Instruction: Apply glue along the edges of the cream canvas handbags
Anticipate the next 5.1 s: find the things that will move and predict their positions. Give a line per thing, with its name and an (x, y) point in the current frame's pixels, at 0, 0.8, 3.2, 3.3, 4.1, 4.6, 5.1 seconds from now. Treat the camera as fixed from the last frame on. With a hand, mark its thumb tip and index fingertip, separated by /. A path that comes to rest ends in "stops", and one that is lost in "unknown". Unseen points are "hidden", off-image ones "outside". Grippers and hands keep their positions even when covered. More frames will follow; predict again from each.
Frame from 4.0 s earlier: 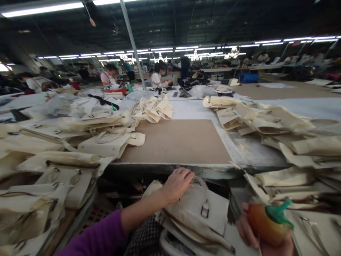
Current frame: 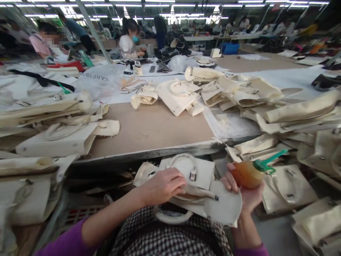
amber glue bottle with green nozzle: (249, 174) (252, 177) hidden (225, 192) (211, 189) (212, 191) (212, 196)
cream canvas handbag: (188, 186) (185, 189) (153, 198) (154, 197) (157, 197) stops
left hand: (183, 192)/(183, 188) (176, 187)/(175, 191) (167, 168)/(168, 168) (169, 167)/(167, 167) (171, 167)/(170, 166) stops
right hand: (266, 176)/(237, 165) (273, 181)/(242, 168) unknown

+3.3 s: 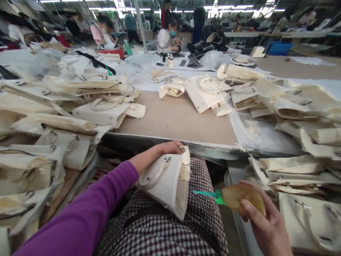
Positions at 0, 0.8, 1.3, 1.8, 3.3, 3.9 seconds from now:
amber glue bottle with green nozzle: (241, 198) (226, 190) (227, 192) (227, 197) hidden (226, 192)
right hand: (240, 197)/(241, 183) (224, 193)/(227, 177) (226, 197)/(229, 179) (227, 207)/(228, 185) unknown

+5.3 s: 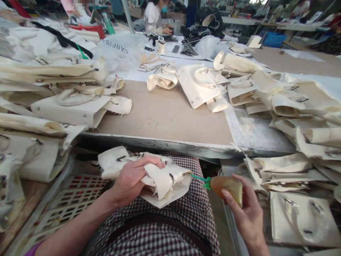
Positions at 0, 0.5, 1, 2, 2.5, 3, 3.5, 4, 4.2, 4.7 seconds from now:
amber glue bottle with green nozzle: (226, 188) (225, 188) (226, 193) (227, 196) (229, 196) (224, 203) (227, 205) (225, 217) (225, 224) (227, 228)
cream canvas handbag: (151, 176) (149, 176) (150, 176) (150, 177) (149, 179) (149, 185) stops
left hand: (154, 170)/(162, 171) (156, 175)/(165, 177) (157, 178)/(166, 180) (160, 180)/(166, 183) (158, 178)/(165, 182) (160, 192)/(168, 193) (161, 195)/(168, 195) stops
right hand: (224, 190)/(232, 179) (225, 190)/(233, 179) (224, 194)/(230, 183) (226, 196)/(229, 187) (227, 198)/(235, 190) (224, 200)/(228, 192) (226, 203)/(231, 194) (226, 211)/(224, 202) (225, 220)/(224, 208) (229, 222)/(228, 210)

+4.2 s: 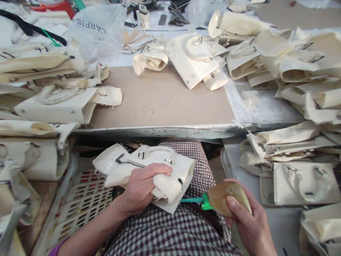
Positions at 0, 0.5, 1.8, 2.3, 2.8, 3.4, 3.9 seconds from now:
amber glue bottle with green nozzle: (228, 198) (230, 201) (229, 190) hidden hidden outside (322, 185)
cream canvas handbag: (149, 174) (150, 173) (151, 172) (144, 176) (131, 190) (166, 164) (180, 188)
left hand: (162, 179)/(170, 179) (163, 179)/(170, 180) (163, 175)/(170, 176) (156, 169)/(168, 171) (139, 135)/(146, 140) (125, 134)/(122, 128) (146, 155)/(145, 150)
right hand: (228, 194)/(226, 183) (232, 196)/(231, 184) (228, 192)/(234, 181) unknown

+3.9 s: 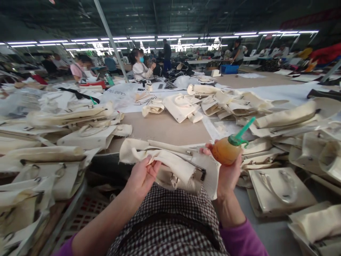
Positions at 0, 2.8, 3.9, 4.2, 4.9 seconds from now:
amber glue bottle with green nozzle: (226, 150) (218, 173) (207, 169) (208, 166) (209, 178)
cream canvas handbag: (170, 166) (161, 176) (159, 179) stops
left hand: (152, 157)/(152, 151) (174, 148)/(175, 153) (174, 152)/(174, 156) stops
right hand: (241, 148)/(217, 143) (217, 170)/(221, 165) (205, 168)/(208, 161) (206, 166)/(210, 160) (208, 181)/(210, 170)

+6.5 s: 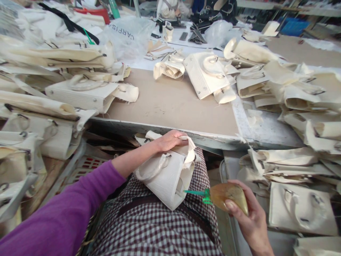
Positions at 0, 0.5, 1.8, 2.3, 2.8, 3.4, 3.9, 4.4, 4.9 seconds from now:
amber glue bottle with green nozzle: (228, 197) (261, 195) (201, 174) (201, 178) (203, 176) (204, 176) (203, 177) (226, 176) (241, 186)
cream canvas handbag: (167, 172) (169, 156) (127, 177) (125, 177) (126, 177) (126, 177) (124, 177) (126, 169) (141, 168)
left hand: (191, 144)/(189, 147) (165, 129)/(173, 134) (141, 183)/(126, 184) (143, 180)/(149, 179) (144, 181)/(152, 178) (142, 185)/(142, 180) (149, 183)/(152, 183) (138, 166)/(132, 169) (158, 173)/(153, 183)
right hand: (226, 200)/(230, 185) (265, 194)/(260, 182) (199, 177)/(204, 164) (199, 182)/(201, 168) (201, 180)/(204, 167) (202, 180)/(205, 167) (202, 176)/(206, 168) (228, 175)/(226, 165) (243, 185)/(242, 174)

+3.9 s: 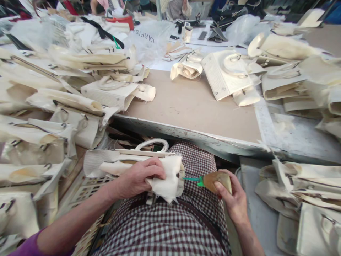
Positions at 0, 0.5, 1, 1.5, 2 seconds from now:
amber glue bottle with green nozzle: (217, 183) (244, 185) (263, 199) (232, 189) (217, 175)
cream canvas handbag: (140, 171) (142, 164) (156, 165) (137, 186) (133, 182)
left hand: (162, 181)/(165, 181) (153, 162)/(147, 164) (172, 172)/(166, 181) (166, 199)/(156, 206) (159, 200)/(147, 206)
right hand: (216, 181)/(220, 173) (248, 185)/(245, 174) (265, 199)/(264, 187) (231, 189)/(234, 179) (216, 176)/(221, 166)

